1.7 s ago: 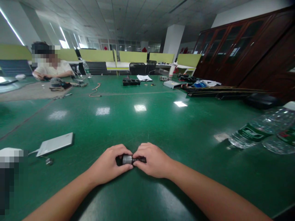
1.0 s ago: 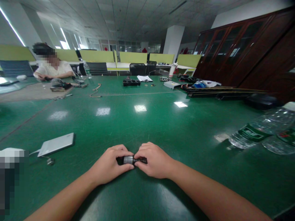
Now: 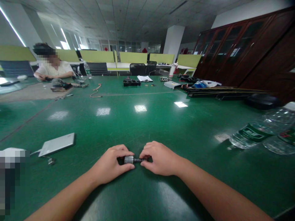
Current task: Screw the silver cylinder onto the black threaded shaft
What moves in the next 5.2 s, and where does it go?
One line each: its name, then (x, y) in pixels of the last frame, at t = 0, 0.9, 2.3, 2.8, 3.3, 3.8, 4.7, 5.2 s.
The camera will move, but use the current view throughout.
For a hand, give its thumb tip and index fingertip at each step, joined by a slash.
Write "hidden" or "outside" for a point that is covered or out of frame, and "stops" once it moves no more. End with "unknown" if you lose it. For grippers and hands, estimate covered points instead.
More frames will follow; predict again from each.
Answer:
black coil spring: (146, 160) (149, 158) (143, 160) (145, 160) (150, 158) (153, 156) (142, 159) (142, 160)
right hand: (142, 165)/(141, 163) (145, 163)/(142, 161) (138, 165)/(136, 162) (142, 165)/(140, 163) (146, 164)/(145, 162) (152, 161)/(150, 160) (136, 163)/(133, 160) (137, 164)/(134, 161)

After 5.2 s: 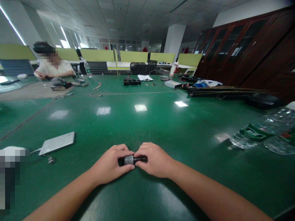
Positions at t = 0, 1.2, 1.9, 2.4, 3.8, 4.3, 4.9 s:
black coil spring: (142, 159) (144, 158) (148, 157) (154, 150) (141, 157) (142, 157) (144, 157)
right hand: (137, 163)/(134, 160) (142, 163)/(139, 161) (145, 162)/(143, 159) (152, 154)/(149, 152) (136, 162)/(133, 158) (137, 161)/(135, 158) (141, 162)/(138, 159)

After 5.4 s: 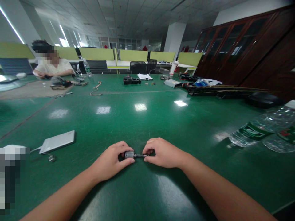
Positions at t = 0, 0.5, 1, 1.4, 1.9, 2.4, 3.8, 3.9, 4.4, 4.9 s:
black coil spring: (149, 154) (154, 151) (152, 153) (142, 155) (143, 155) (143, 155) (145, 154) (146, 155) (150, 153) (153, 150)
right hand: (146, 160)/(144, 158) (152, 157)/(149, 155) (149, 159)/(146, 156) (136, 161)/(134, 157) (137, 159)/(137, 156) (138, 160)/(137, 156) (143, 158)/(140, 156) (143, 158)/(141, 156) (147, 158)/(144, 156) (152, 156)/(149, 154)

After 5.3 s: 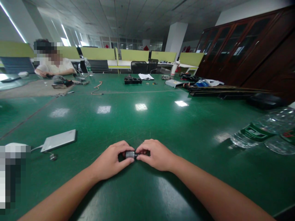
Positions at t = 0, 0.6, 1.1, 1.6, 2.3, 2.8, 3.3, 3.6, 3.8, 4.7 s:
black coil spring: (143, 153) (144, 154) (143, 154) (144, 154) (147, 154) (155, 151) (151, 153) (143, 155) stops
right hand: (138, 158)/(137, 155) (138, 159)/(136, 156) (138, 158)/(136, 156) (141, 158)/(138, 155) (144, 159)/(142, 156) (153, 157)/(150, 153) (147, 159)/(143, 152) (137, 161)/(136, 156) (137, 164)/(136, 155) (139, 159)/(137, 157)

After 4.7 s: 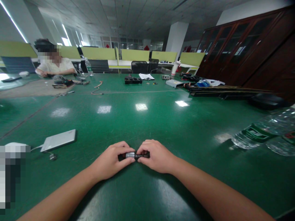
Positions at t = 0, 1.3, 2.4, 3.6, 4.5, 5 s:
black coil spring: (143, 155) (150, 155) (148, 154) (144, 155) (149, 155) (154, 152)
right hand: (139, 160)/(137, 157) (147, 161)/(145, 158) (144, 159)/(141, 156) (139, 160)/(137, 157) (145, 159)/(143, 158) (152, 156)/(150, 154)

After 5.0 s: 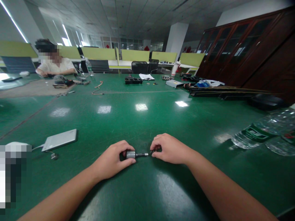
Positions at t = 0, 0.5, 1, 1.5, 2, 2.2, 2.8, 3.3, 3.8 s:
black coil spring: (155, 150) (148, 154) (144, 153) (145, 155) (146, 154) (147, 154) (152, 154) (155, 151) (145, 155)
right hand: (153, 155)/(151, 153) (143, 159)/(141, 156) (140, 159)/(137, 154) (140, 159)/(138, 156) (143, 158)/(140, 157) (144, 159)/(141, 157) (150, 158)/(148, 156) (153, 157)/(150, 155) (139, 160)/(137, 156)

